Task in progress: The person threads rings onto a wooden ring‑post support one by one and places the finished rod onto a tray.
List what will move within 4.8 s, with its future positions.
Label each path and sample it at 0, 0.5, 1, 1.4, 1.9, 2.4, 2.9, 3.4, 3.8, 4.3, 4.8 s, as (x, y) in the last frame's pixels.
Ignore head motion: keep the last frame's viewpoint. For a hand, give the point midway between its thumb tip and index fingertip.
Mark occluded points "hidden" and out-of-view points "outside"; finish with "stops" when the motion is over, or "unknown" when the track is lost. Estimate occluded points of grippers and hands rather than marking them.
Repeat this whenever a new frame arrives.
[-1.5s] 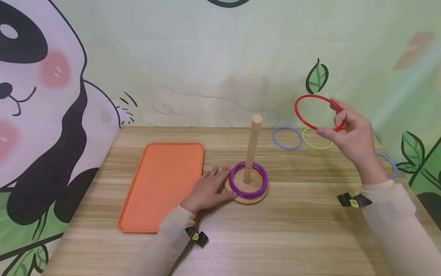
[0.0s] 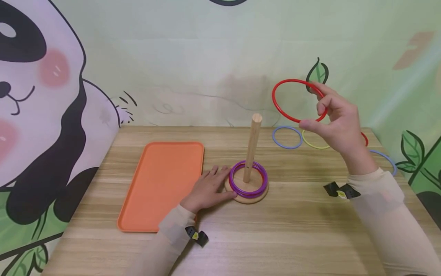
red plastic ring: (300, 101) (289, 104) (277, 111) (271, 115) (264, 118) (263, 123) (260, 130) (258, 135) (258, 141) (258, 146) (256, 153)
right hand: (300, 120) (290, 121) (281, 129) (275, 133) (268, 141) (266, 145) (264, 151) (261, 155) (261, 160) (260, 164) (258, 169)

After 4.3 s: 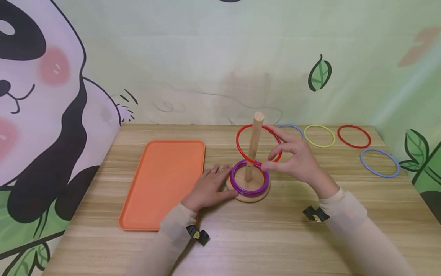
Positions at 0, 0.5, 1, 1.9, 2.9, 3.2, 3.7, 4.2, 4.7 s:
red plastic ring: (259, 145) (257, 152) (256, 158) (255, 164) (251, 170) (251, 172) stops
right hand: (261, 163) (259, 169) (258, 173) (255, 178) (251, 182) (251, 182) (250, 183) (258, 163) (276, 152)

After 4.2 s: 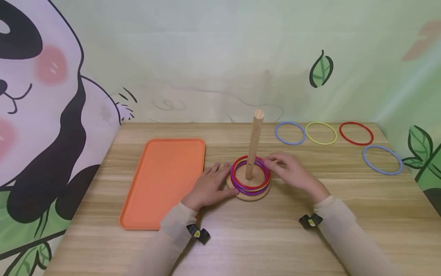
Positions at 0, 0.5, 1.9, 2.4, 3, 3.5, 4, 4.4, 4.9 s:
blue plastic ring: (290, 133) (290, 133) (281, 149) (284, 153) (285, 151) (286, 151) stops
right hand: (258, 161) (277, 150) (282, 156) (280, 165) (279, 161) stops

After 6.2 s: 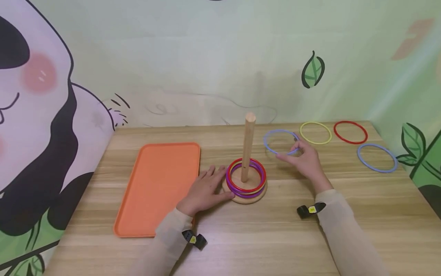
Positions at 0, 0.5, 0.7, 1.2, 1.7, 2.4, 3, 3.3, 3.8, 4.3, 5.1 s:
blue plastic ring: (282, 143) (283, 133) (285, 130) (290, 122) (289, 114) (288, 104) (283, 100) (276, 104) (266, 109) (258, 117) (254, 131)
right hand: (277, 153) (280, 145) (282, 143) (289, 136) (289, 130) (289, 122) (287, 120) (282, 123) (273, 128) (264, 137) (259, 152)

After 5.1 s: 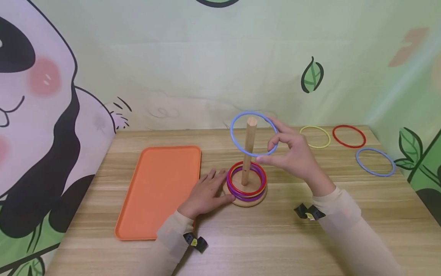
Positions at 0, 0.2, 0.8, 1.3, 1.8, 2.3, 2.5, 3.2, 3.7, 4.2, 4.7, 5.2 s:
blue plastic ring: (254, 134) (255, 137) (253, 146) (252, 151) (252, 156) (251, 160) (252, 161) (249, 169) (248, 173) stops
right hand: (260, 155) (260, 157) (256, 165) (255, 168) (254, 172) (253, 176) (253, 176) (251, 182) (250, 184) (247, 181) (263, 166) (292, 158)

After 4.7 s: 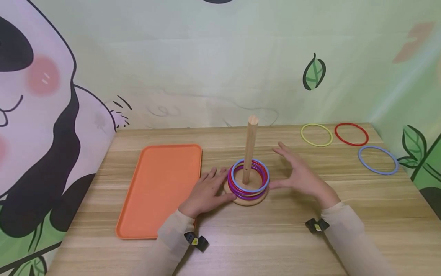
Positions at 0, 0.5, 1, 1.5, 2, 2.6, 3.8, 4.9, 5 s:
blue plastic ring: (378, 160) (378, 160) (378, 160) (378, 160) (365, 170) (364, 162) (356, 149) (354, 141) (354, 138)
right hand: (264, 165) (294, 156) (332, 153) (358, 164) (349, 178) (352, 171) (345, 158) (346, 152) (345, 151)

